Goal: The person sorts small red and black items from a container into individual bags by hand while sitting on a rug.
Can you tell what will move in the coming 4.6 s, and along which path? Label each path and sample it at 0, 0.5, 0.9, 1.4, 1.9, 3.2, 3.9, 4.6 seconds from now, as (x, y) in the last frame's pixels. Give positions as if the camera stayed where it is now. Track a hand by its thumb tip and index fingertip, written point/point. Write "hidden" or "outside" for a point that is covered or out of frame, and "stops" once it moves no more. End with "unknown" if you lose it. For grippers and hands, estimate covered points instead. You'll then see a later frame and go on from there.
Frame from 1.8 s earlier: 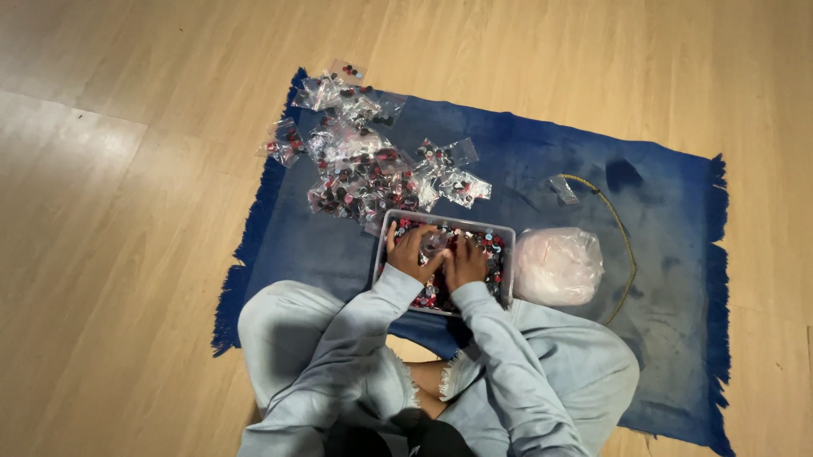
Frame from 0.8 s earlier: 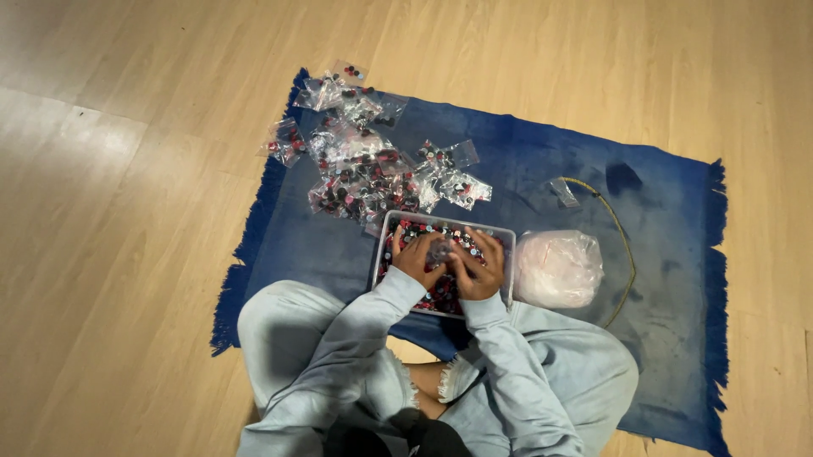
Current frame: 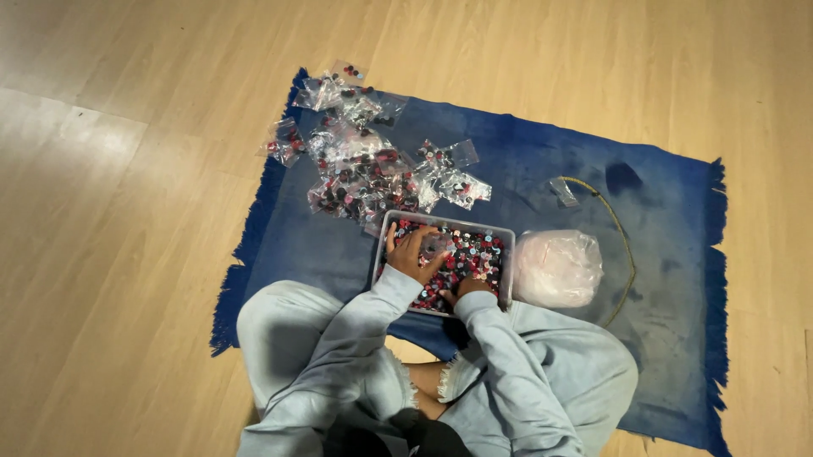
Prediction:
left hand: (446, 253)/(436, 232) (446, 253)/(436, 232) (444, 263)/(435, 233) (442, 252)/(428, 224) (442, 252)/(428, 230) (447, 267)/(439, 232) (447, 255)/(440, 236) (443, 270)/(442, 239)
right hand: (442, 292)/(464, 289) (436, 267)/(435, 267) (456, 251)/(452, 241) (426, 267)/(437, 244) (413, 308)/(419, 275) (454, 257)/(464, 222) (430, 283)/(438, 287) (450, 259)/(445, 233)

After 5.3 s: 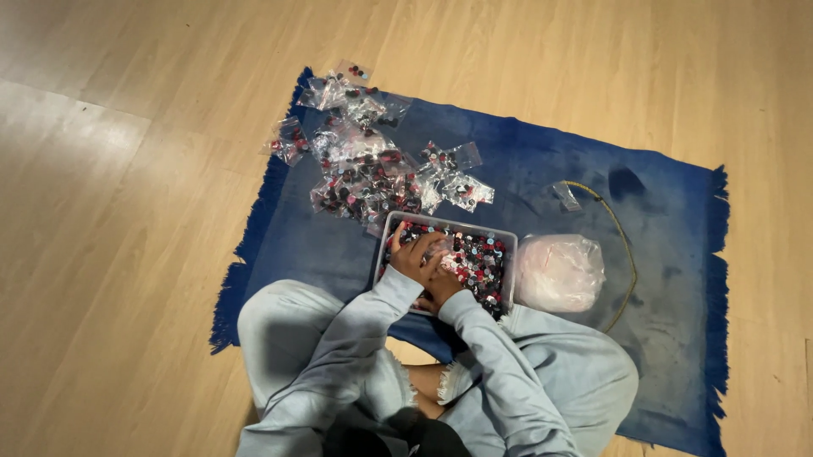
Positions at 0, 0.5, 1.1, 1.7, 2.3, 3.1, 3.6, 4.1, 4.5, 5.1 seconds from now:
left hand: (446, 252)/(443, 235) (447, 251)/(437, 230) (450, 266)/(442, 234) (449, 257)/(439, 231) (449, 254)/(436, 228) (446, 271)/(447, 235) (445, 250)/(429, 224) (445, 250)/(431, 223) (445, 250)/(429, 222) (447, 260)/(438, 227)
right hand: (415, 303)/(421, 272) (447, 288)/(455, 283) (461, 253)/(458, 238) (464, 282)/(482, 279) (433, 273)/(438, 269) (454, 256)/(451, 230) (409, 277)/(414, 254) (436, 305)/(433, 300) (452, 271)/(452, 256) (462, 250)/(464, 225)

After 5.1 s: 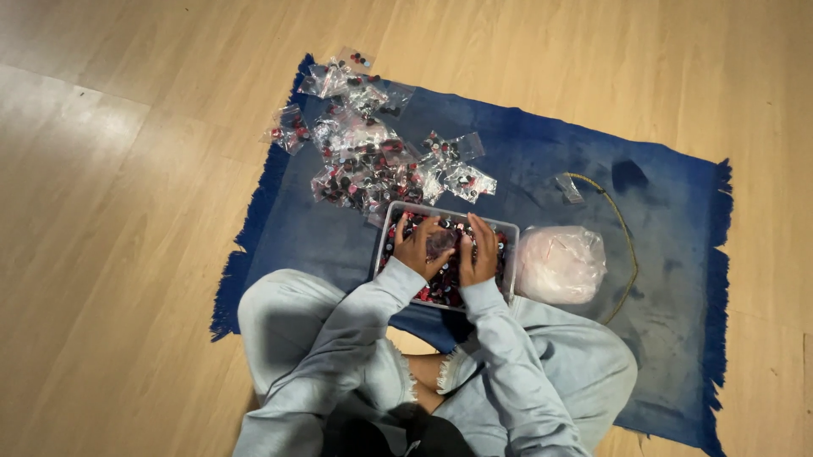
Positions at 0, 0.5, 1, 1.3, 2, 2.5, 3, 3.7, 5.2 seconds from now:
right hand: (463, 242)/(465, 217) (409, 281)/(412, 253) (440, 282)/(441, 280) (459, 246)/(458, 236) (469, 259)/(489, 236) (447, 277)/(455, 275) (453, 255)/(456, 248) (452, 254)/(457, 226) (452, 248)/(458, 232)

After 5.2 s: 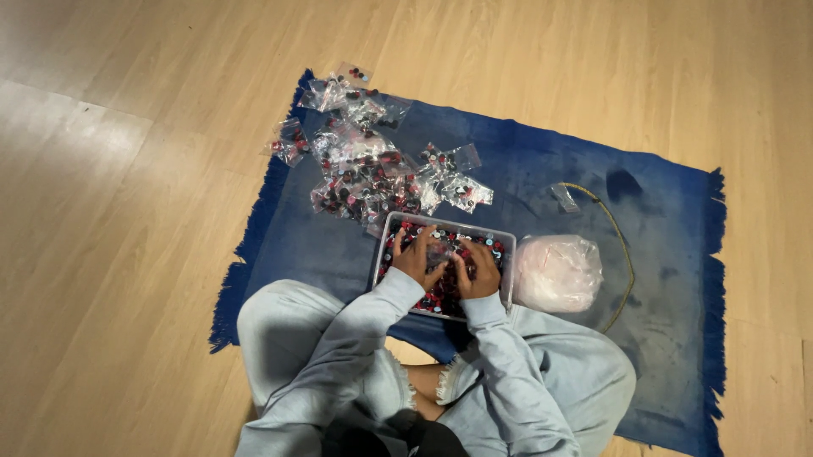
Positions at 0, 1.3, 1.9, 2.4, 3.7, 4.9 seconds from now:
left hand: (441, 267)/(434, 228) (440, 275)/(436, 232) (435, 257)/(422, 221) (440, 265)/(430, 226) (436, 273)/(435, 232) (443, 256)/(440, 252)
right hand: (449, 257)/(455, 241) (444, 258)/(449, 249) (446, 281)/(449, 278) (458, 251)/(463, 251) (444, 263)/(444, 235) (455, 258)/(456, 258)

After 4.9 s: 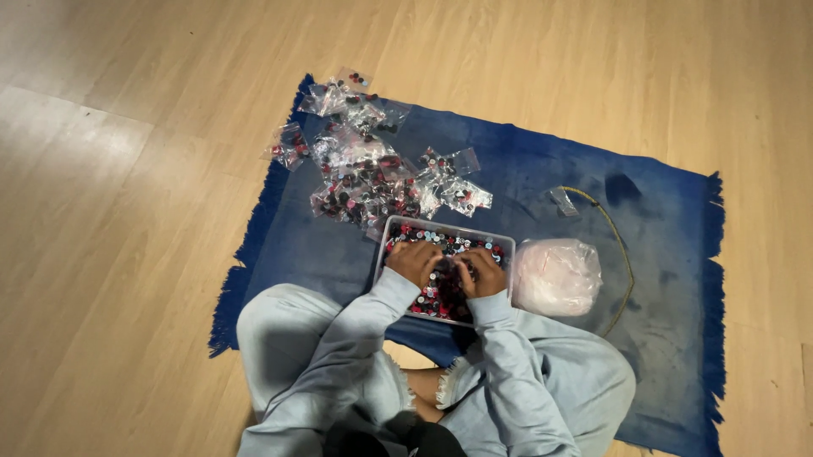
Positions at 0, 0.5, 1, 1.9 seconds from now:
small clear plastic bag of buttons: (443, 267) (386, 174) hidden hidden
left hand: (443, 259)/(440, 255) (401, 219)/(392, 214) (425, 256)/(426, 244) (428, 256)/(431, 249)
right hand: (455, 261)/(455, 261) (509, 248)/(519, 233) (563, 273)/(582, 285) (579, 255)/(572, 260)

